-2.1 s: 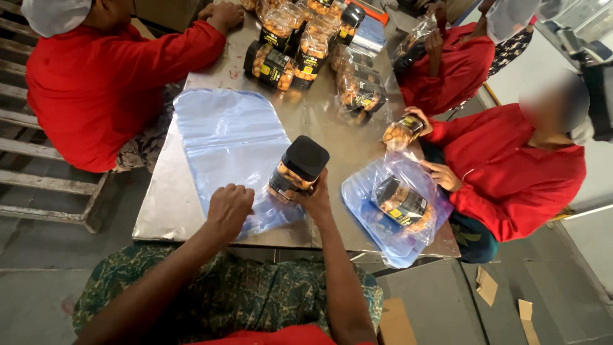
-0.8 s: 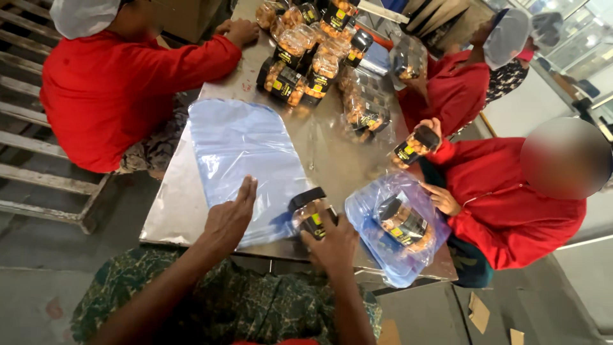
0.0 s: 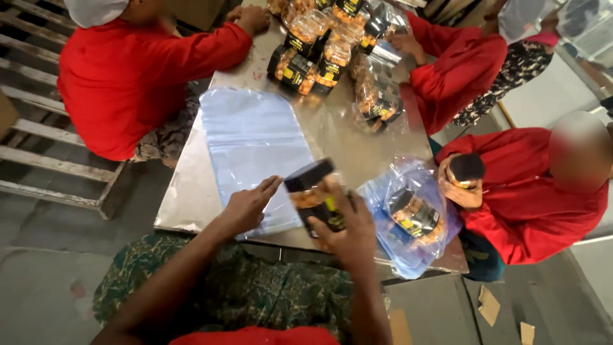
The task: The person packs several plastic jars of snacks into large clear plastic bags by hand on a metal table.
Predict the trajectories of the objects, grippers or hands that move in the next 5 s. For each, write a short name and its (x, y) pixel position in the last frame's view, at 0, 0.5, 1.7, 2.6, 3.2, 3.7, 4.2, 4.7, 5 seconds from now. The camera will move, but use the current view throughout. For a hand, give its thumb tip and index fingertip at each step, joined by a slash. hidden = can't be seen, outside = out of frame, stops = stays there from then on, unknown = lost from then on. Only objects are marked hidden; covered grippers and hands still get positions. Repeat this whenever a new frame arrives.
snack jar with black lid: (318, 199) (292, 213) (278, 156) (251, 111) stops
snack jar with black lid: (292, 71) (292, 71) (292, 71) (292, 71) (292, 71) (292, 71) (305, 84) (332, 111) (344, 130)
large clear plastic bag: (259, 158) (264, 157) (268, 160) (262, 162) (268, 160) (267, 168) (271, 169) (270, 165) (274, 160)
left hand: (256, 210)/(275, 182) (257, 206)/(266, 187) (286, 219)/(306, 196) (286, 238)/(303, 217) (282, 241)/(292, 215) (285, 247)/(295, 226) (286, 245)/(298, 225) (284, 251)/(296, 224) (283, 244)/(298, 221)
right hand: (313, 223)/(333, 184) (287, 238)/(296, 192) (284, 162)/(290, 147) (264, 137)/(275, 122) (350, 160)/(346, 159) (296, 95)/(302, 64) (311, 95)/(320, 70) (328, 112)/(342, 91) (342, 140)/(357, 114)

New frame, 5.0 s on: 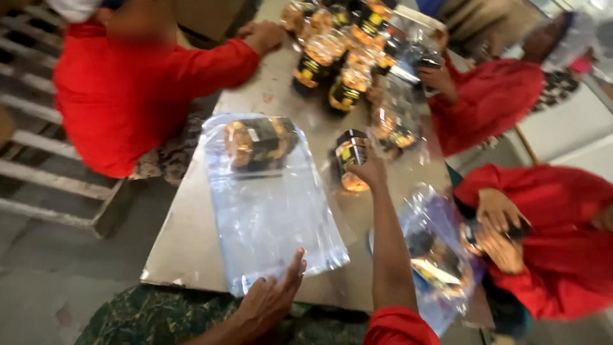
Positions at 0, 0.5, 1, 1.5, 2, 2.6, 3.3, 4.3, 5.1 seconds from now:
snack jar with black lid: (352, 159) (305, 229) (324, 330) (291, 303) (284, 242) (286, 240) stops
large clear plastic bag: (273, 199) (257, 202) stops
left hand: (280, 293)/(298, 266) (320, 245)/(287, 196) outside/(320, 274) outside/(284, 242) (297, 270)/(265, 203) (290, 271)/(270, 204) (285, 265)/(267, 206) (292, 265)/(274, 202) (277, 272)/(271, 201)
right hand: (349, 168)/(366, 140) (290, 270)/(338, 238) (337, 145)/(350, 140) (314, 156)/(319, 126) (295, 293)/(286, 276) (300, 293)/(289, 277) (381, 280)/(322, 237) (411, 232)/(386, 204) (304, 264)/(315, 213)

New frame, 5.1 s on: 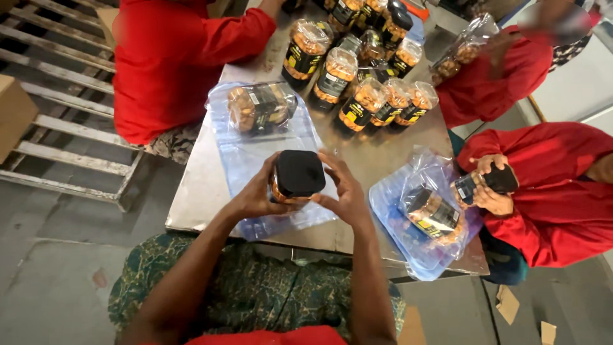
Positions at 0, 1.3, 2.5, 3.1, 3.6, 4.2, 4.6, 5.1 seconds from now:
right hand: (312, 197)/(321, 156) (292, 213)/(291, 161) (279, 192)/(301, 159) (292, 215)/(285, 163) (280, 209)/(288, 161) (292, 201)/(292, 162) (289, 201)/(297, 161) (286, 201)/(299, 160)

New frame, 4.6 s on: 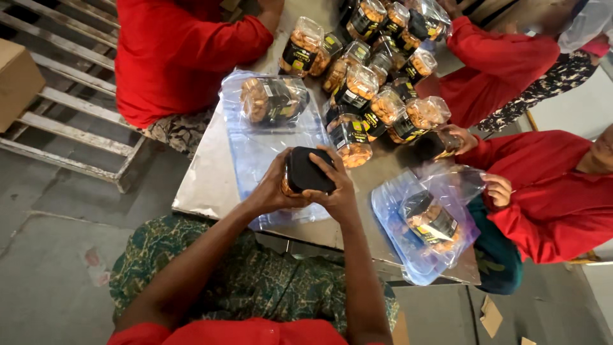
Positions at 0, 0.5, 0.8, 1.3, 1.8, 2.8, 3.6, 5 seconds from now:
snack jar with black lid: (308, 172) (310, 174) (313, 174) (315, 175) (315, 176) (325, 180) (336, 253) (332, 221)
large clear plastic bag: (278, 144) (278, 144) (278, 144) (278, 144) (278, 144) (278, 144) (284, 153) (291, 155)
left hand: (308, 202)/(291, 146) (309, 202)/(292, 147) (308, 202)/(292, 146) (301, 205)/(294, 145) (303, 204)/(291, 148) (274, 196)/(273, 160) (297, 212)/(298, 198) (304, 228)/(316, 187)
right hand: (301, 195)/(311, 156) (298, 193)/(314, 155) (300, 192)/(315, 157) (334, 183)/(332, 160) (291, 193)/(317, 160) (307, 195)/(328, 167) (351, 249)/(337, 240) (340, 211)/(337, 198)

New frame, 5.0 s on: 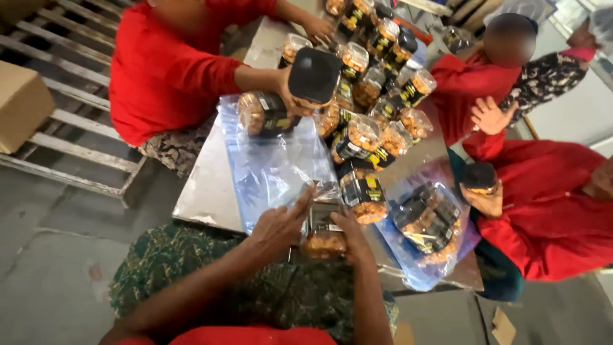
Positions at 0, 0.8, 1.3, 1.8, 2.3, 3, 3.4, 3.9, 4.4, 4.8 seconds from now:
snack jar with black lid: (324, 226) (277, 159) (265, 130) (284, 131) stops
snack jar with black lid: (362, 193) (362, 193) (362, 193) (358, 183) (367, 192) (328, 197) (329, 199) (326, 199) (351, 239) (333, 233)
large clear plastic bag: (283, 163) (275, 155) (276, 153) (276, 152) (281, 155) (270, 153) (270, 153) (274, 150) (283, 150) (282, 151)
left hand: (298, 235)/(308, 194) (289, 227)/(308, 205) (292, 227)/(312, 209) (287, 229)/(310, 203) (307, 253)/(324, 223) (323, 227)/(317, 171) (320, 229)/(317, 173) (283, 214)/(295, 181) (291, 212)/(295, 198) (291, 217)/(310, 189)
right hand: (334, 218)/(331, 205) (302, 162)/(312, 149) (272, 159)/(282, 143) (347, 210)/(351, 209) (365, 203)/(390, 182) (327, 226)/(345, 185) (329, 225)/(339, 205) (316, 229)/(331, 191) (373, 242)/(364, 226) (342, 231)/(341, 215)

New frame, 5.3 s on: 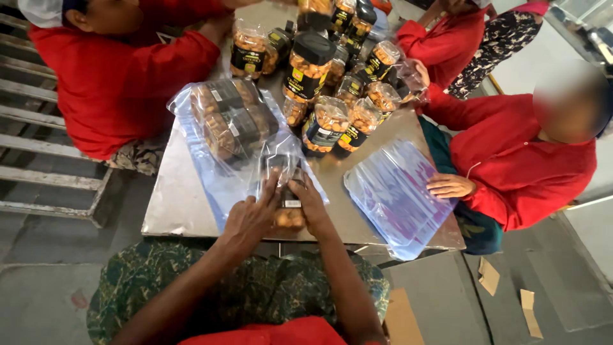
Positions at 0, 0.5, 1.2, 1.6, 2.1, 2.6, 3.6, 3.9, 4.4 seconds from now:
snack jar with black lid: (223, 98) (223, 98) (223, 98) (223, 98) (223, 98) (214, 92) (435, 109) (432, 93) (399, 72)
snack jar with black lid: (239, 130) (239, 130) (239, 130) (239, 130) (239, 130) (229, 114) (463, 119) (452, 95) (403, 91)
snack jar with black lid: (286, 196) (282, 187) (257, 160) (250, 153) (258, 149) (233, 145) (492, 131) (476, 102) (404, 119)
large clear plastic bag: (251, 146) (243, 146) (239, 143) (238, 140) (252, 152) (225, 130) (474, 119) (458, 95) (403, 91)
left hand: (268, 212)/(277, 182) (261, 211)/(278, 182) (269, 211)/(279, 193) (257, 219)/(276, 189) (246, 182)/(258, 178) (248, 185)/(214, 156) (247, 193)/(240, 169) stops
right hand: (293, 184)/(291, 168) (291, 178)/(285, 166) (272, 182)/(267, 169) (267, 178)/(265, 168) (264, 213)/(284, 160) (247, 163)/(262, 128) (461, 143)/(500, 137) (449, 105)/(483, 102) (394, 137)/(394, 123)

